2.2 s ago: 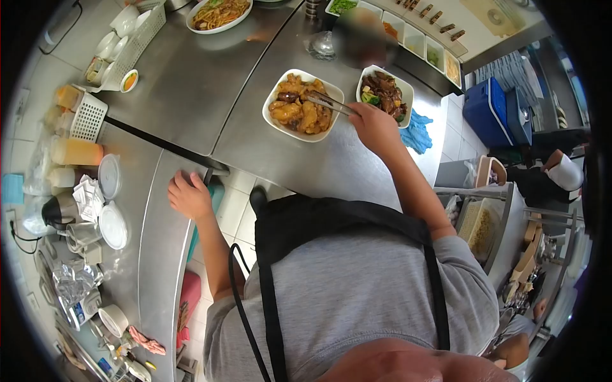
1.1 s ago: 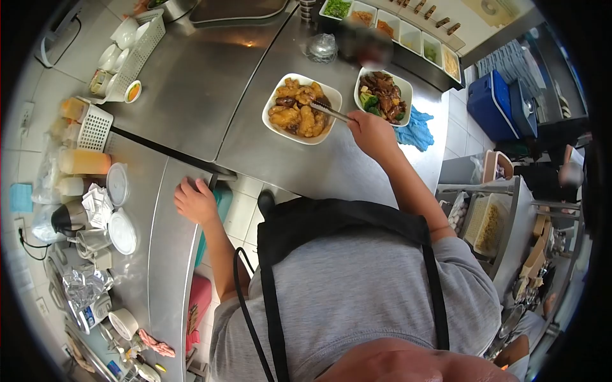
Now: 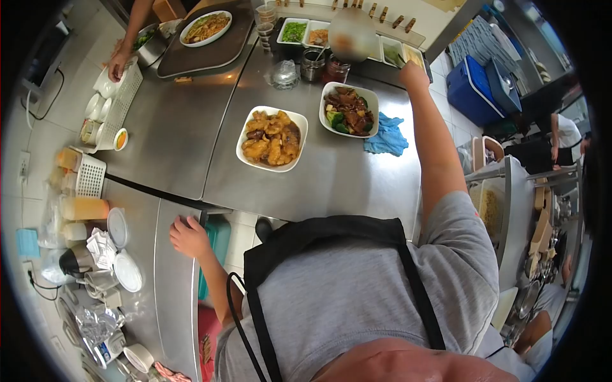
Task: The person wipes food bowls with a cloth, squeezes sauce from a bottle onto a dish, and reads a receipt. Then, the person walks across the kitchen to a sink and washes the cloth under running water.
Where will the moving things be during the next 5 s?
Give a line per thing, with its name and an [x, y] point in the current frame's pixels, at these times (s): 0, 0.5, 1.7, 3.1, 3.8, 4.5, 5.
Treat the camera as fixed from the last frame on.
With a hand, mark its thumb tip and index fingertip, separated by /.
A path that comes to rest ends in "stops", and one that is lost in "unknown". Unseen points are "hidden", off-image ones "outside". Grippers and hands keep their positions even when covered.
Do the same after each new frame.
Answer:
white square bowl of golden fried pieces: [272, 138] [272, 138] [264, 154] [275, 154] stops
blue cloth: [386, 136] [387, 135] [334, 170] [355, 180] [342, 184] [334, 178] [335, 183]
left hand: [188, 218]/[177, 218] [213, 179]/[208, 171] [242, 179]/[237, 171] [335, 164]/[338, 152] [325, 175]/[328, 164] [234, 147]/[237, 138] [235, 148]/[236, 138]
right hand: [406, 69]/[408, 70] [397, 124]/[400, 124] [299, 149]/[295, 143] [362, 156]/[358, 152] [331, 164]/[328, 156] [319, 150]/[313, 148] [314, 158]/[308, 158]

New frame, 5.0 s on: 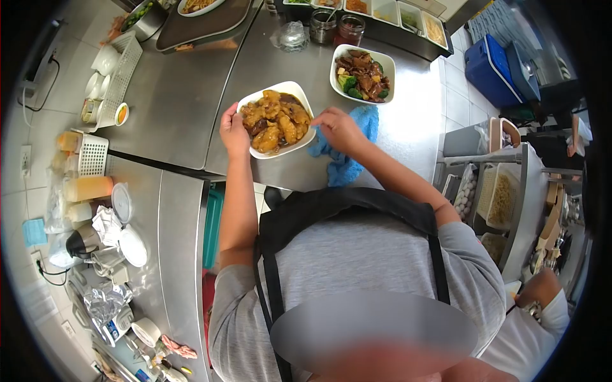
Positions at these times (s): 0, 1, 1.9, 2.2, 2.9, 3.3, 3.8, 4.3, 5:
white square bowl of golden fried pieces: [275, 120] [286, 135] [287, 134] [287, 134] [286, 137] [283, 136] [278, 131] [276, 126] [276, 126]
blue cloth: [345, 153] [264, 92] [325, 105] [320, 100] [329, 115] [333, 111] [331, 121] [314, 111] [327, 105]
left hand: [237, 114]/[239, 103] [265, 104]/[270, 105] [259, 89]/[261, 90] [279, 65]/[265, 58] [263, 110]/[259, 116] [267, 101]/[267, 108] [255, 99]/[256, 106] [247, 98]/[248, 104] [243, 101]/[246, 105]
right hand: [323, 125]/[316, 124] [265, 89]/[262, 89] [291, 76]/[289, 70] [292, 71]/[291, 68] [292, 86]/[289, 81] [305, 86]/[304, 84] [293, 92]/[291, 90] [310, 109]/[304, 108] [322, 124]/[312, 127]

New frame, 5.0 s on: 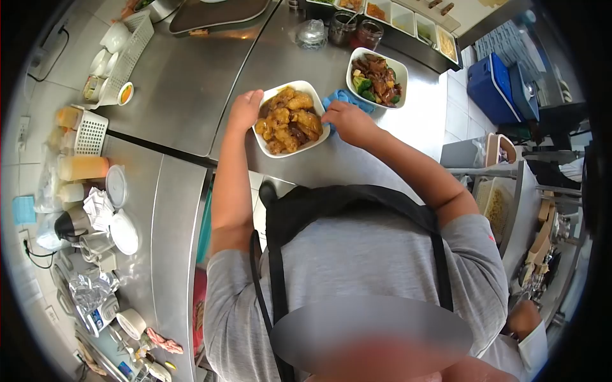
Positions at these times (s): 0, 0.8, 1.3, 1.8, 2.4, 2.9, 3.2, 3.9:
white square bowl of golden fried pieces: [290, 119] [275, 120] [260, 116] [264, 117] [298, 129] [305, 89] [250, 94] [226, 99]
blue cloth: [344, 103] [368, 111] [340, 126] [311, 110] [340, 121] [341, 144] [337, 75] [265, 24]
left hand: [260, 91]/[260, 96] [242, 102]/[246, 106] [222, 125]/[234, 131] [235, 136]/[244, 136] [264, 152]/[270, 143] [269, 106]/[273, 95] [225, 120]/[226, 108] [201, 120]/[202, 110]
right hand: [337, 121]/[327, 123] [338, 122]/[332, 120] [333, 114]/[333, 105] [304, 95]/[299, 86] [335, 104]/[326, 96] [342, 121]/[328, 122] [338, 56]/[328, 54] [267, 43]/[266, 32]

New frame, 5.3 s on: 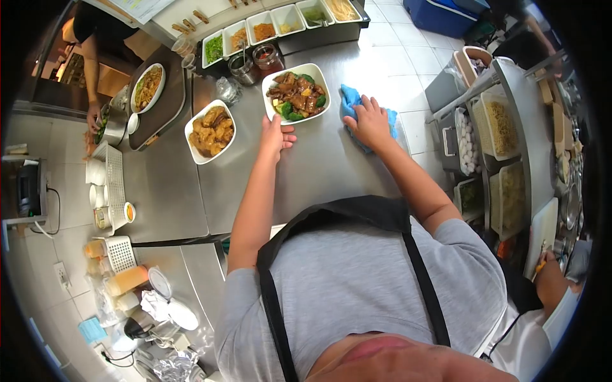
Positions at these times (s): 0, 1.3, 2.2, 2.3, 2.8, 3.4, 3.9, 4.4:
white square bowl of beef and broccoli: [296, 95] [307, 147] [308, 147] [308, 149] [311, 147] [307, 151] [306, 152] [312, 153]
blue cloth: [361, 117] [347, 119] [345, 119] [344, 121] [344, 114] [347, 114] [350, 122] [347, 109]
left hand: [277, 115]/[278, 116] [268, 127]/[274, 133] [276, 122]/[277, 129] [275, 123]/[277, 130] [274, 134]/[280, 142] [268, 163]/[277, 169] [280, 126]/[278, 128] [275, 134]/[279, 140]
right hand: [348, 120]/[356, 107] [316, 102]/[314, 100] [312, 105]/[310, 102] [307, 111]/[306, 109] [331, 92]/[330, 93] [339, 107]/[341, 106] [329, 115]/[330, 113] [331, 121]/[334, 119]

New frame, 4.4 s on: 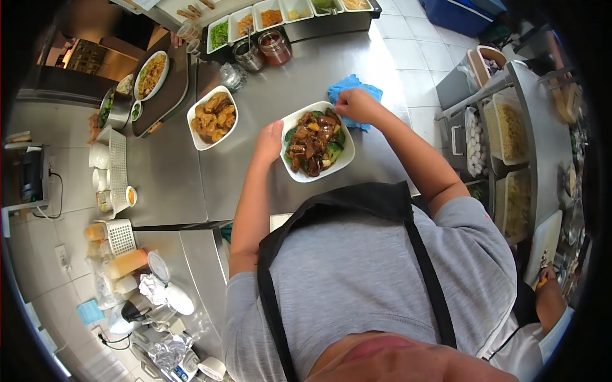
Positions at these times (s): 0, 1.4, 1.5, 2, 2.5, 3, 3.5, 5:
white square bowl of beef and broccoli: [317, 141] [309, 138] [309, 138] [312, 131] [280, 144] [226, 165] [218, 157] [218, 157]
blue cloth: [355, 98] [364, 116] [364, 113] [351, 126] [325, 167] [330, 147] [354, 94] [330, 113]
left hand: [279, 121]/[283, 126] [280, 156]/[280, 146] [283, 161]/[279, 145] [293, 165]/[285, 144] [256, 176]/[248, 155] [216, 196]/[208, 182] [196, 196]/[203, 191] [116, 284]/[117, 291]
right hand: [338, 110]/[341, 108] [371, 105]/[362, 95] [359, 125]/[350, 109] [346, 101]/[337, 100] [306, 135]/[293, 146] [331, 158]/[323, 148] [361, 99]/[360, 93] [279, 174]/[276, 156]

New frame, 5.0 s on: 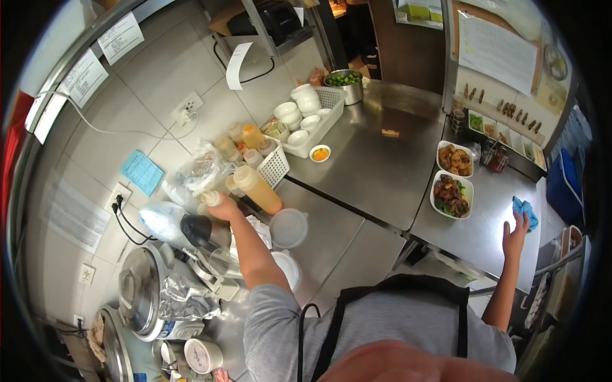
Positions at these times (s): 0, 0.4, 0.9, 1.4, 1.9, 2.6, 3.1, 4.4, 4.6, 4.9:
translucent squeeze bottle of pale sauce: [216, 202] [206, 188] [441, 186] [504, 157] [505, 151] [508, 182] [459, 181] [227, 204] stops
left hand: [222, 191]/[210, 198] [217, 178]/[190, 186] [456, 186]/[443, 171] [367, 229]/[362, 228] [365, 232]/[363, 229] [363, 231]/[362, 228] [412, 218]/[405, 207] [290, 196]/[262, 194] [323, 225]/[307, 218] [317, 233]/[312, 230]
right hand: [509, 224]/[516, 212] [479, 195]/[484, 179] [465, 201]/[466, 166] [498, 157]/[491, 143] [499, 152]/[491, 138] [506, 189]/[493, 175] [466, 200]/[470, 163] [399, 215]/[400, 198] stops

